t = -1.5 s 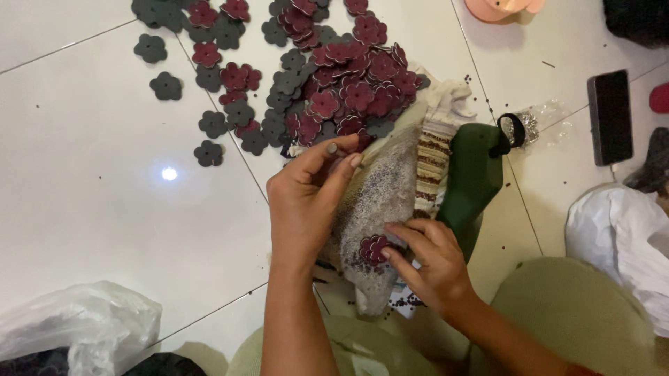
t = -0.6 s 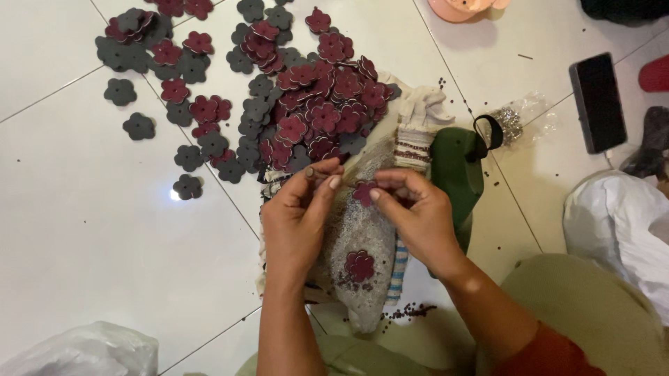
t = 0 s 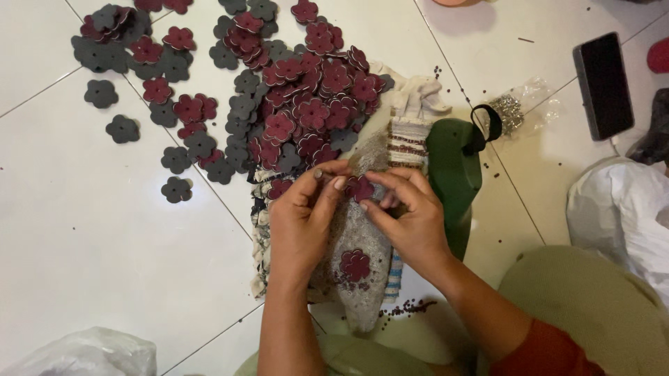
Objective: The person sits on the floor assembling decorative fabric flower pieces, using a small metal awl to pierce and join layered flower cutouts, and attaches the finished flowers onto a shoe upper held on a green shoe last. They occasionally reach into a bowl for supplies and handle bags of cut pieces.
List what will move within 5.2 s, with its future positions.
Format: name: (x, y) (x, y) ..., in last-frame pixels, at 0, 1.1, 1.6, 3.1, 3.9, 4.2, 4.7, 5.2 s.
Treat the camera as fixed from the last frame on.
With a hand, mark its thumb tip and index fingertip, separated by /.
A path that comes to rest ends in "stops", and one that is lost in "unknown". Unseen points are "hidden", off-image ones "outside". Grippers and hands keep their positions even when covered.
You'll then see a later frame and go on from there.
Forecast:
green shoe last: (455, 178) (455, 178) (473, 197) (632, 199) (463, 186) (454, 184) stops
small metal awl: (325, 176) (366, 190) (379, 180) (387, 169) (381, 172) (369, 174) (360, 179) (229, 175)
maroon flower cutout: (360, 188) hidden hidden hidden hidden hidden (382, 174) hidden
left hand: (340, 181)/(341, 166) (363, 195)/(369, 184) (371, 192)/(380, 173) (379, 185)/(387, 166) (376, 184)/(381, 166) (372, 185)/(377, 162) (366, 185)/(367, 165) (250, 158)/(244, 156)
right hand: (365, 206)/(369, 176) (433, 203)/(497, 173) (453, 224)/(495, 186) (503, 268)/(551, 179) (451, 223)/(475, 175) (441, 198)/(490, 159) (388, 178)/(398, 141) (383, 183)/(392, 139)

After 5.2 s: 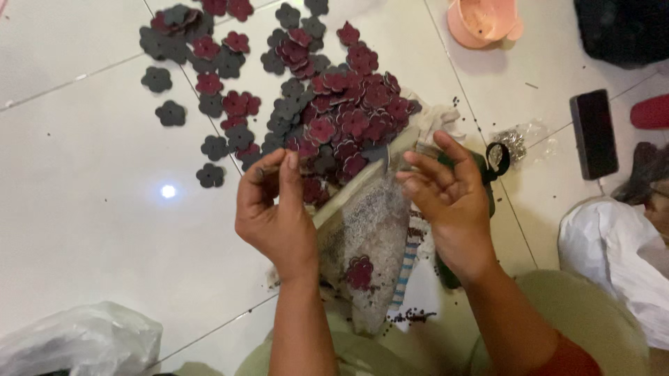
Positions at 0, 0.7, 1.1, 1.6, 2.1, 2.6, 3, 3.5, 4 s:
green shoe last: (473, 204) (473, 204) (473, 204) (473, 204) (473, 204) (460, 213) (489, 214) (460, 232) (611, 328)
small metal awl: (268, 170) (290, 161) (350, 173) (349, 177) (378, 194) (395, 198) (404, 192) (408, 190) (411, 187)
maroon flower cutout: (360, 272) (360, 269) (380, 193) (379, 194) hidden hidden hidden hidden hidden
left hand: (289, 158)/(283, 155) (289, 158)/(286, 144) (359, 177)/(360, 166) (360, 181)/(363, 170) (385, 199)/(385, 183) (386, 203)/(397, 192) (394, 198)/(408, 188) (390, 199)/(399, 187) (399, 194)/(406, 189)
right hand: (402, 197)/(413, 159) (371, 271)/(363, 255) (382, 215)/(390, 178) (378, 220)/(388, 183) (416, 228)/(450, 197) (436, 221)/(476, 203) (465, 236)/(492, 212) (442, 265)/(454, 237) (493, 282)/(530, 221)

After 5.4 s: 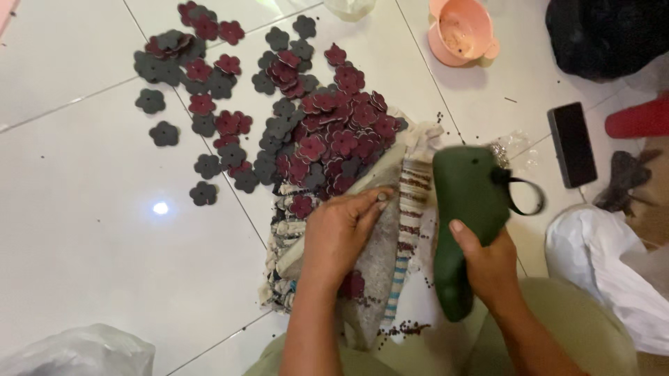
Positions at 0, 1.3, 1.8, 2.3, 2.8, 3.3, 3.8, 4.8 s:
small metal awl: (382, 197) (344, 191) (263, 180) (270, 176) (305, 182) (342, 193) (343, 192) (355, 205)
maroon flower cutout: (352, 283) (352, 283) (352, 283) (352, 287) (359, 285) (371, 207) (370, 209) (374, 213)
left hand: (381, 208)/(385, 193) (361, 197)/(355, 192) (258, 178)/(256, 164) (255, 174)/(258, 158) (297, 176)/(298, 160) (348, 197)/(351, 183) (354, 199)/(358, 188) (363, 213)/(365, 197)
right hand: (458, 230)/(469, 213) (387, 211)/(387, 205) (384, 218)/(381, 189) (351, 309)/(347, 277) (364, 291)/(359, 276) (379, 221)/(380, 202) (373, 228)/(376, 201) (372, 228)/(378, 203)

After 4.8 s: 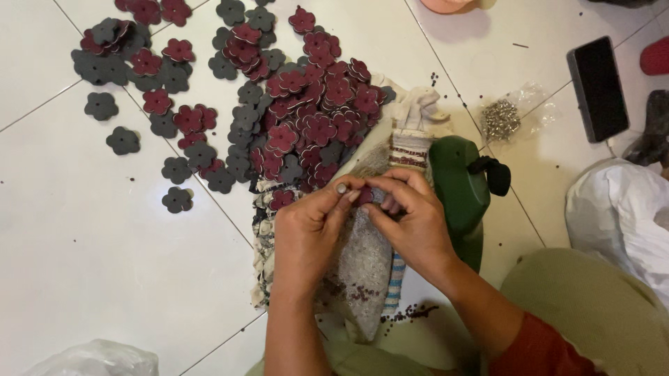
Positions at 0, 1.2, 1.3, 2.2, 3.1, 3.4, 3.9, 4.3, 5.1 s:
green shoe last: (460, 195) (460, 195) (460, 195) (483, 204) (643, 225) (416, 205) (472, 204) (624, 270) (453, 175)
small metal awl: (343, 189) (345, 189) (350, 191) (379, 184) (387, 174) (388, 175) (388, 177) (388, 180) (371, 171)
left hand: (353, 197)/(353, 179) (352, 195)/(355, 180) (356, 197)/(357, 183) (368, 193)/(380, 181) (378, 187)/(383, 172) (375, 187)/(377, 177) (378, 188)/(376, 184) (386, 188)/(387, 173) (374, 185)/(372, 169)
right hand: (368, 210)/(371, 182) (369, 209)/(372, 181) (371, 209)/(373, 181) (466, 249)/(499, 208) (512, 298)/(531, 199) (426, 268)/(453, 192) (458, 263)/(489, 177) (512, 273)/(550, 175) (428, 207)/(459, 167)

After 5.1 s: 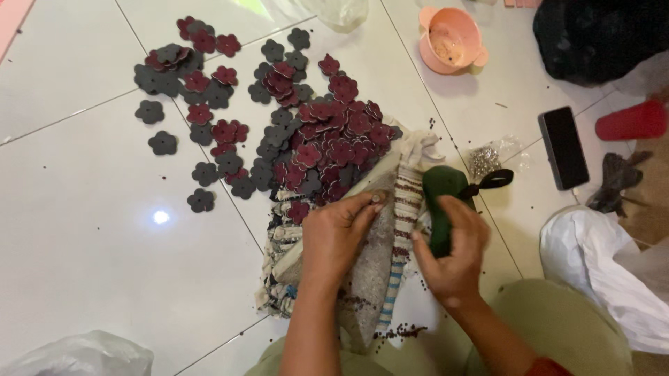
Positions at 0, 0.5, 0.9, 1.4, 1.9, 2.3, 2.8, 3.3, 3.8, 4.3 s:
green shoe last: (444, 209) (442, 230) stops
small metal awl: (375, 198) (366, 214) (331, 195) (329, 183) (360, 230) (340, 271) (328, 276) (302, 277) (297, 272) (301, 269)
left hand: (377, 211)/(376, 197) (372, 219)/(375, 204) (345, 197)/(342, 196) (340, 187)/(337, 178) (329, 179)/(323, 188) (287, 183)/(254, 179) (287, 191)/(283, 193) (264, 192)/(256, 198) (198, 189)/(195, 177) (160, 275)/(139, 262)
right hand: (421, 237)/(449, 203) (392, 230)/(406, 195) (386, 223)/(390, 203) (398, 190)/(407, 155) (365, 241)/(369, 233) (349, 272)/(353, 262) (334, 282)/(342, 267) (306, 298)/(321, 270) (298, 285)/(310, 262) (314, 267)/(316, 255)

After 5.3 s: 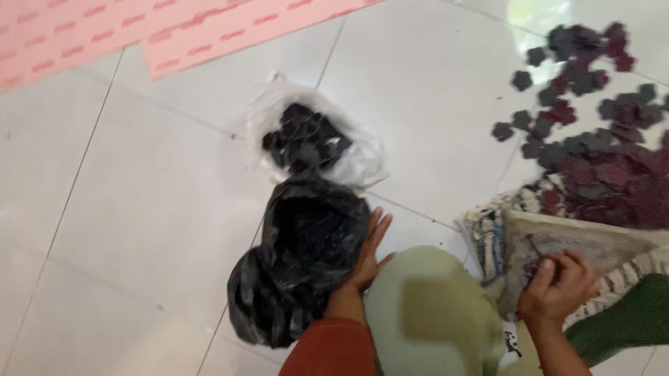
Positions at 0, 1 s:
small metal awl: (535, 249) (547, 257)

